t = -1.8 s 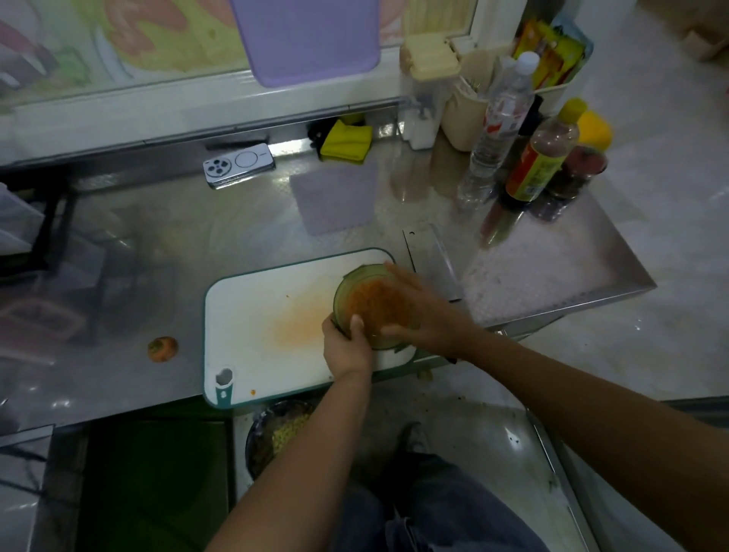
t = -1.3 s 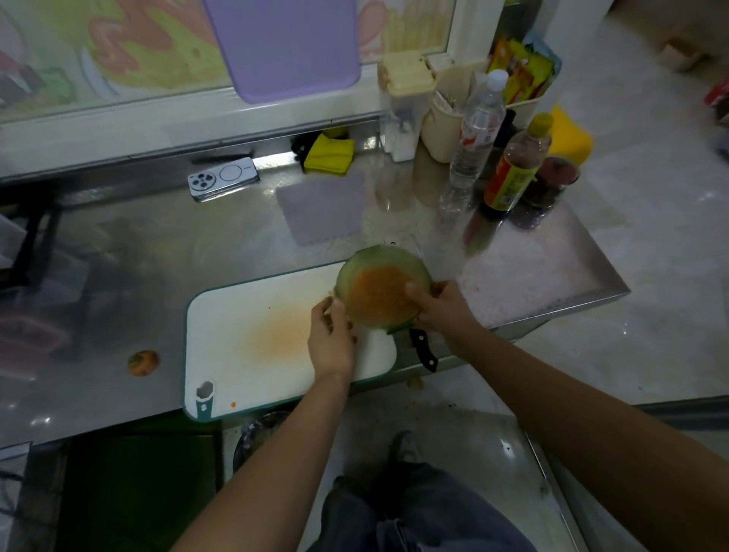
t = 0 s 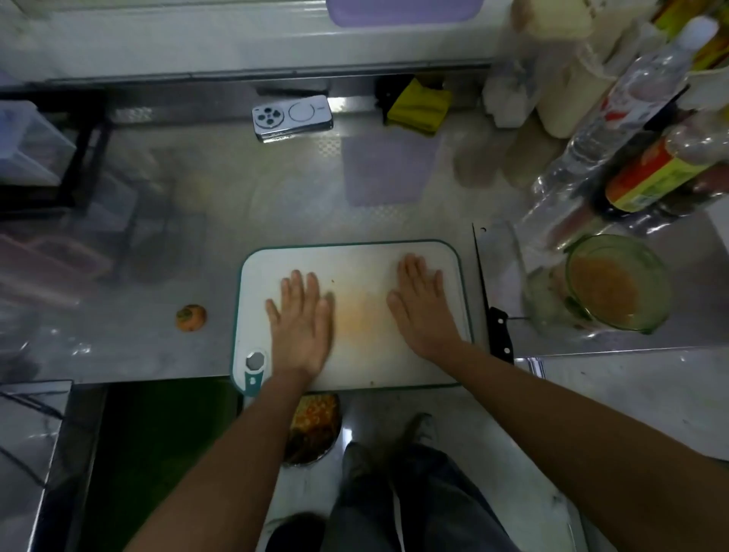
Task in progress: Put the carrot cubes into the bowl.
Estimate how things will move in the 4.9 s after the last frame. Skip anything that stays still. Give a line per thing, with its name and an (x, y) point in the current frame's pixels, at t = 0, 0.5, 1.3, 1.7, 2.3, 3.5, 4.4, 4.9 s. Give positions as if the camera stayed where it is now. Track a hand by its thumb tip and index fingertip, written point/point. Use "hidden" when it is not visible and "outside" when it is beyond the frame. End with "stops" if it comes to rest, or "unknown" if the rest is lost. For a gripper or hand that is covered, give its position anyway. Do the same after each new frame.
left hand: (323, 296)/(307, 269) (327, 337)/(309, 309) (277, 357)/(270, 329) (289, 368)/(259, 338) (291, 336)/(263, 313) (308, 337)/(296, 300) (295, 374)/(241, 344) (317, 413)/(341, 395)
right hand: (393, 290)/(405, 259) (365, 335)/(374, 297) (330, 418)/(312, 381) (345, 379)/(350, 342) (381, 313)/(388, 278) (376, 367)/(363, 332) (354, 364)/(362, 319) (344, 362)/(345, 320)

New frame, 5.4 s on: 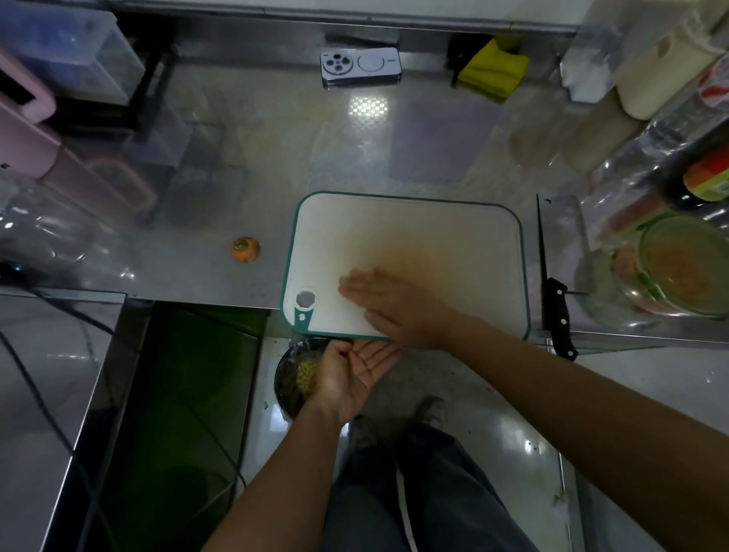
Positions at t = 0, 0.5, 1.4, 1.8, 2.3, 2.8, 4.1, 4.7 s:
left hand: (355, 344)/(383, 334) (359, 333)/(395, 334) (368, 329)/(403, 335) stops
right hand: (365, 309)/(346, 284) (394, 329)/(382, 325) (455, 331)/(469, 295) (428, 349)/(435, 318) (416, 342)/(409, 314) (420, 341)/(408, 310) (433, 340)/(411, 333) (428, 327)/(408, 311)

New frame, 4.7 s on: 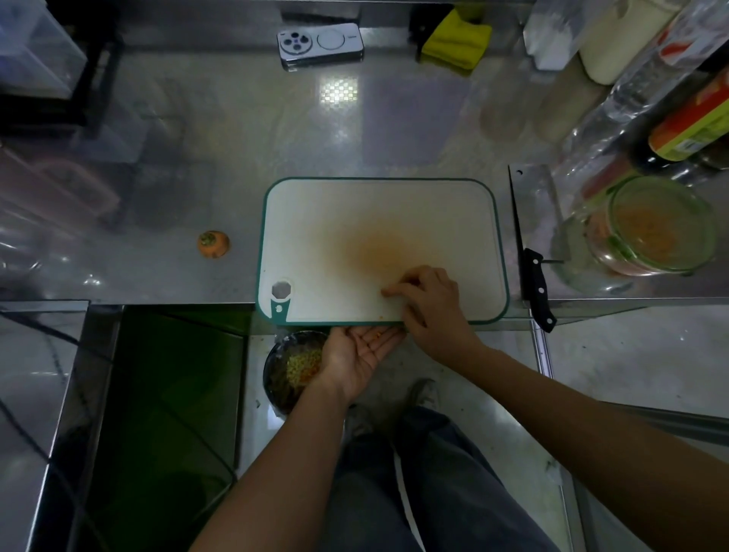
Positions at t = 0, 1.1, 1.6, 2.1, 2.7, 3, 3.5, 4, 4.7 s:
white cutting board with green rim: (383, 250) (383, 250) (383, 250) (383, 250) (383, 250) (383, 250) (383, 250) (381, 251) (387, 219)
orange carrot top: (213, 244) (213, 244) (213, 244) (213, 244) (213, 244) (208, 243) (255, 350) hidden hidden
left hand: (354, 314)/(387, 318) (352, 318)/(389, 320) (354, 319)/(389, 325) (300, 338)/(331, 347) (221, 283)/(193, 267) (230, 254)/(219, 235) (263, 350)/(246, 335) (323, 332)/(325, 299) (357, 282)/(350, 235)
right hand: (408, 307)/(387, 294) (412, 332)/(386, 313) (424, 332)/(403, 309) (359, 304)/(343, 291) (322, 288)/(313, 265) (320, 278)/(317, 268) (283, 307)/(276, 295) (370, 332)/(379, 260) (401, 303)/(400, 228)

